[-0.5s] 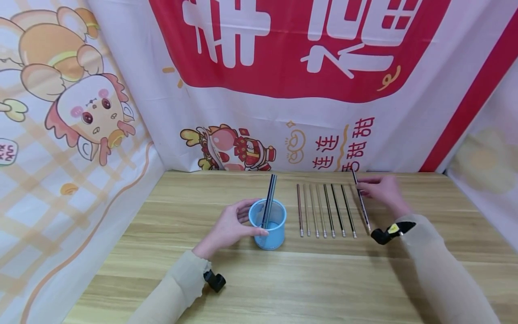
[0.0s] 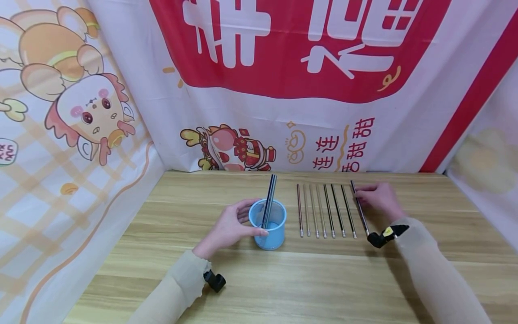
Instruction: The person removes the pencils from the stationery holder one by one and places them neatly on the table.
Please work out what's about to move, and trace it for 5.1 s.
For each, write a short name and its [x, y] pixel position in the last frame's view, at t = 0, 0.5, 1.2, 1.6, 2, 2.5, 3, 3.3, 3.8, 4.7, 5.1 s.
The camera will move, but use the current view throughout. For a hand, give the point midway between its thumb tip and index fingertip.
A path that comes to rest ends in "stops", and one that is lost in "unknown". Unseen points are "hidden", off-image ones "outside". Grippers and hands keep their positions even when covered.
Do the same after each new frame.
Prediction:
light blue pencil: [270, 201] [270, 201] [270, 201] [270, 201] [270, 201] [270, 201] [270, 200] [270, 200] [273, 199] [305, 172] [326, 169]
right hand: [351, 191] [350, 194] [351, 179] [338, 163] [305, 172] [273, 190] [268, 191] [269, 190] [272, 187] [313, 157] [332, 153]

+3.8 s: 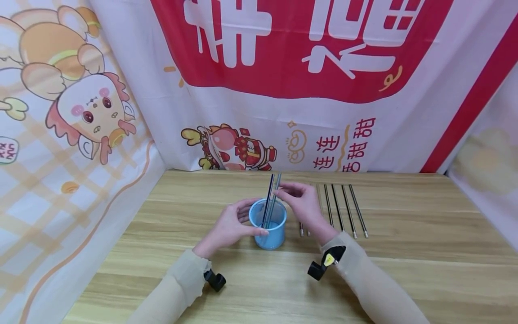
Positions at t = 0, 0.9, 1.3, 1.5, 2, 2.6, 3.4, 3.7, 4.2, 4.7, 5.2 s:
light blue pencil: [274, 199] [306, 172] [326, 169] [338, 169] [368, 173] [378, 187] [371, 209] stops
right hand: [272, 187] [313, 157] [332, 153] [343, 154] [370, 156] [375, 167] [361, 192] [360, 194] [358, 194] [349, 170] [307, 172]

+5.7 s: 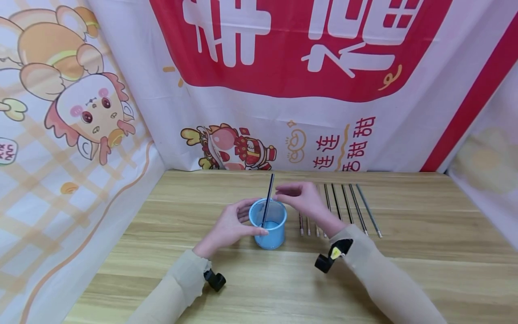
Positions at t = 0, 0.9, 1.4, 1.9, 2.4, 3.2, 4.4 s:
dark navy pencil: [267, 200] [268, 198] [270, 193] [276, 185] [292, 174] [347, 162] [386, 195]
right hand: [271, 192] [264, 191] [268, 185] [275, 177] [293, 163] [349, 148] [378, 180]

